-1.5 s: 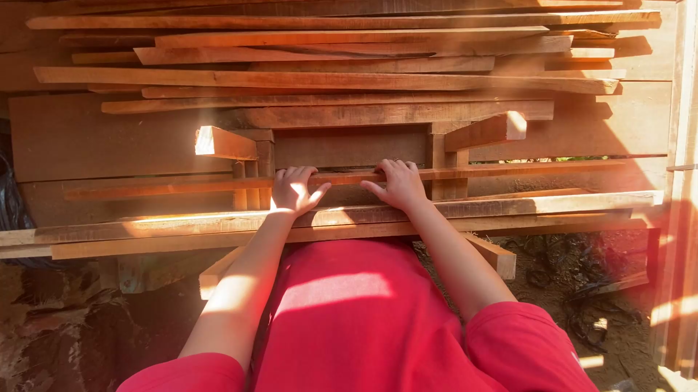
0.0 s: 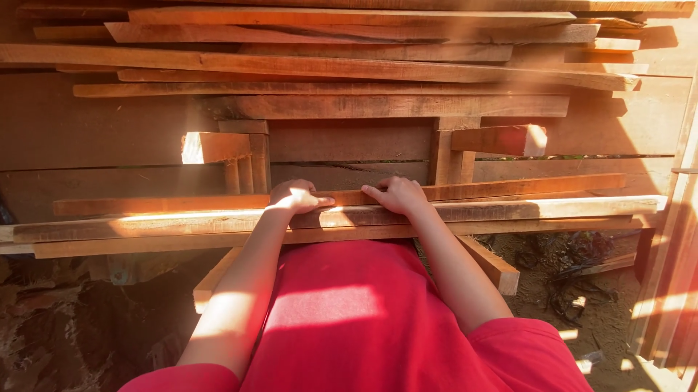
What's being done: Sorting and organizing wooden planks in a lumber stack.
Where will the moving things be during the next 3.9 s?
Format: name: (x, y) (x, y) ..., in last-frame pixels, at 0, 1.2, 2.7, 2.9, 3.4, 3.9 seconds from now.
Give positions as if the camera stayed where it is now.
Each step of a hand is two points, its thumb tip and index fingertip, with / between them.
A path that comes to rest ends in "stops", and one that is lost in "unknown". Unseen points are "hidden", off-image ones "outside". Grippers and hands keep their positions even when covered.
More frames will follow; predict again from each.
long tan wooden slat: (354, 3) (354, 3) (354, 3) (354, 3) (333, 17) (344, 20)
left hand: (331, 203)/(315, 204) (330, 187)/(326, 192) (297, 49)/(274, 32) (290, 20)/outside (286, 29)/(271, 1) (268, 24)/(263, 7)
right hand: (365, 188)/(377, 196) (369, 174)/(376, 178) (368, 43)/(385, 29) (377, 23)/outside (384, 28)/(399, 1) (395, 26)/(406, 6)

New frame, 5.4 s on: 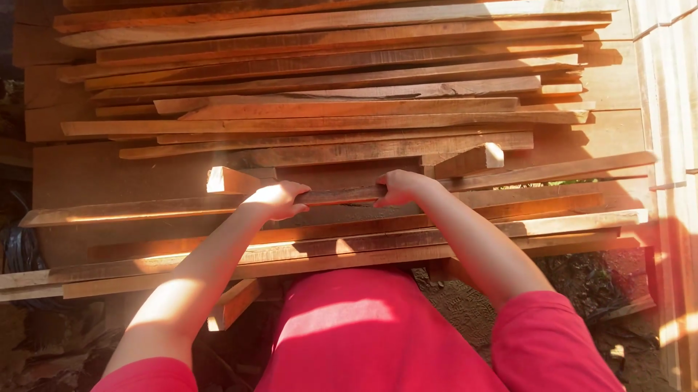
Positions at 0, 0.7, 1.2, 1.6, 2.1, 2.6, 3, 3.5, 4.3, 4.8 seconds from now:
long tan wooden slat: (344, 196) (349, 204) (347, 216) (347, 220) (350, 227) (349, 227) (350, 228) (355, 231) stops
left hand: (306, 210)/(307, 193) (324, 206)/(311, 205) (320, 213)/(307, 216) (319, 214)/(304, 218) (316, 220)/(309, 227) (314, 223)/(306, 228) (315, 223)/(310, 228) (314, 219)/(309, 227) (290, 83)/(288, 77) (295, 96)/(280, 79)
right hand: (375, 208)/(380, 191) (366, 200)/(378, 198) (367, 209)/(380, 207) (370, 212)/(380, 209) (372, 219)/(378, 218) (377, 221)/(379, 217) (369, 224)/(376, 218) (371, 214)/(382, 220) (368, 83)/(377, 69) (365, 85)/(382, 67)

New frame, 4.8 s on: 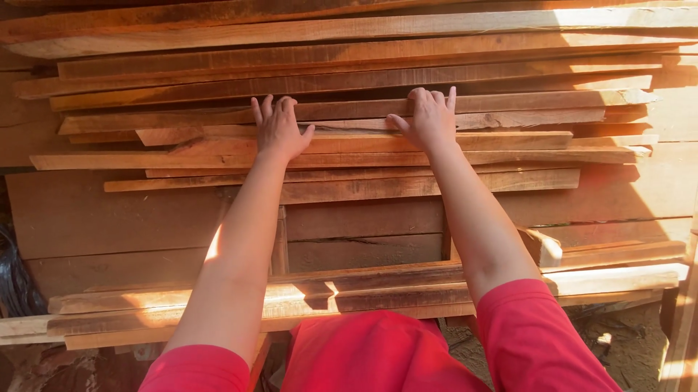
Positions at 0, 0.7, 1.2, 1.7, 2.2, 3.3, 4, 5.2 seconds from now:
brown wooden slat with pointed end: (354, 110) (371, 201) (389, 353) (381, 276) (375, 253) (374, 270) (372, 282) (376, 299)
left hand: (310, 127)/(294, 105) (312, 186)/(291, 158) (318, 316)/(326, 283) (326, 263)/(330, 241) (331, 253)/(334, 232) (340, 261)/(329, 249) (343, 275)/(332, 259) (345, 282)/(325, 273)
right hand: (392, 118)/(414, 97) (439, 180)/(462, 162) (435, 328)/(451, 319) (407, 267)/(417, 264) (399, 243)/(405, 236) (394, 260)/(410, 249) (393, 274)/(409, 259) (394, 287)/(404, 271)

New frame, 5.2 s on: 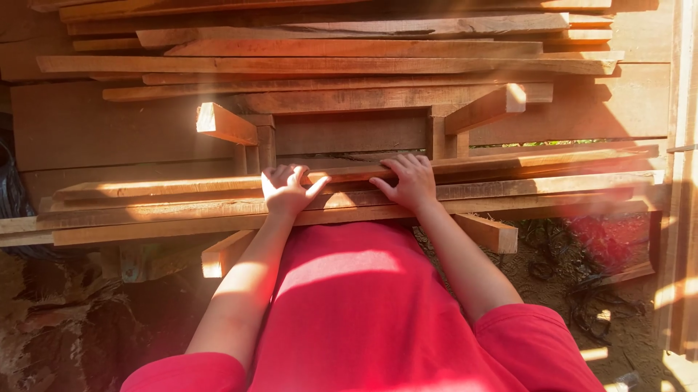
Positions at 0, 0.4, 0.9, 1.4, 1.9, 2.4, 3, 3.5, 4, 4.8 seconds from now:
left hand: (326, 181)/(305, 171) (326, 190)/(308, 173) (328, 189)/(315, 175) (334, 190)/(322, 176) (349, 165)/(331, 185) (349, 161)/(329, 186) (344, 175)/(330, 183) (347, 181)/(333, 181) (344, 194)/(332, 177) (343, 182)/(338, 166)
right hand: (373, 178)/(383, 162) (374, 184)/(385, 167) (374, 183)/(385, 168) (368, 185)/(379, 166) (372, 187)/(380, 167) (369, 185)/(376, 167) (358, 189)/(361, 173) (357, 188)/(361, 172) (355, 189)/(359, 170) (357, 184)/(361, 162)

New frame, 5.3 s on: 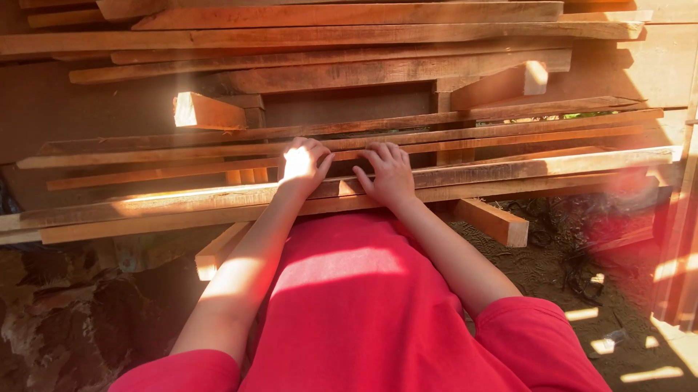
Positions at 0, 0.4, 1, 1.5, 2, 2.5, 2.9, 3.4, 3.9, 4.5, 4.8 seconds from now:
long tan wooden slat: (344, 144) (341, 136) (341, 136) (348, 152) (349, 161) (346, 167) stops
brown wooden slat with pointed end: (344, 127) (344, 127) (344, 127) (344, 127) (344, 127) (344, 127) (344, 127) (345, 137) (344, 145) (350, 153) (344, 144)
left hand: (332, 158)/(328, 155) (327, 166)/(320, 163) (327, 164)/(323, 163) (329, 162)/(317, 146) (331, 172)/(321, 155) (324, 168)/(316, 163) (327, 169)/(320, 162) (321, 163)/(317, 154) (324, 160)/(309, 139) (329, 168)/(314, 146) (333, 155)/(322, 142)
right hand: (356, 168)/(360, 152) (360, 161)/(369, 160) (370, 154)/(375, 153) (370, 155)/(376, 140) (368, 162)/(376, 146) (369, 164)/(376, 157) (368, 159)/(370, 155) (362, 140)/(375, 135) (354, 146)/(372, 139) (353, 159)/(366, 141) (352, 149)/(360, 135)

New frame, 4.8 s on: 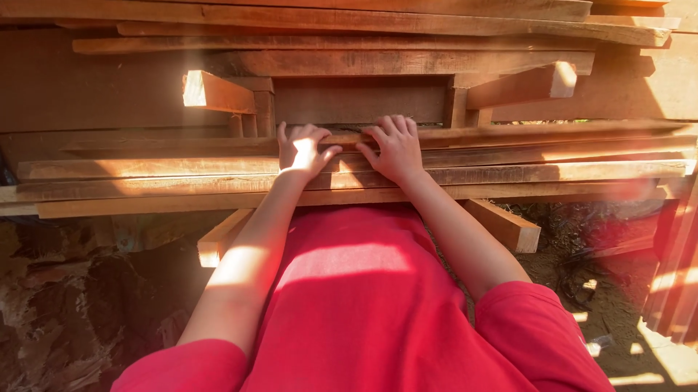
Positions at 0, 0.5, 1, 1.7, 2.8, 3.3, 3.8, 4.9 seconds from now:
long tan wooden slat: (351, 162) (351, 162) (351, 162) (351, 162) (347, 158) (341, 124) (363, 120) (364, 121)
brown wooden slat with pointed end: (351, 139) (345, 129) (339, 129) (351, 138) stops
left hand: (338, 150)/(327, 136) (340, 142)/(326, 122) (334, 166)/(333, 154) (336, 163)/(334, 156) (337, 132)/(340, 137) (358, 159)/(349, 139) (345, 162)/(339, 136) (334, 154)/(332, 137)
right hand: (358, 145)/(368, 131) (354, 162)/(362, 145) (358, 154)/(363, 140) (361, 158)/(366, 145) (351, 164)/(363, 155) (357, 119)/(374, 121) (353, 113)/(369, 116) (360, 127)/(364, 116)

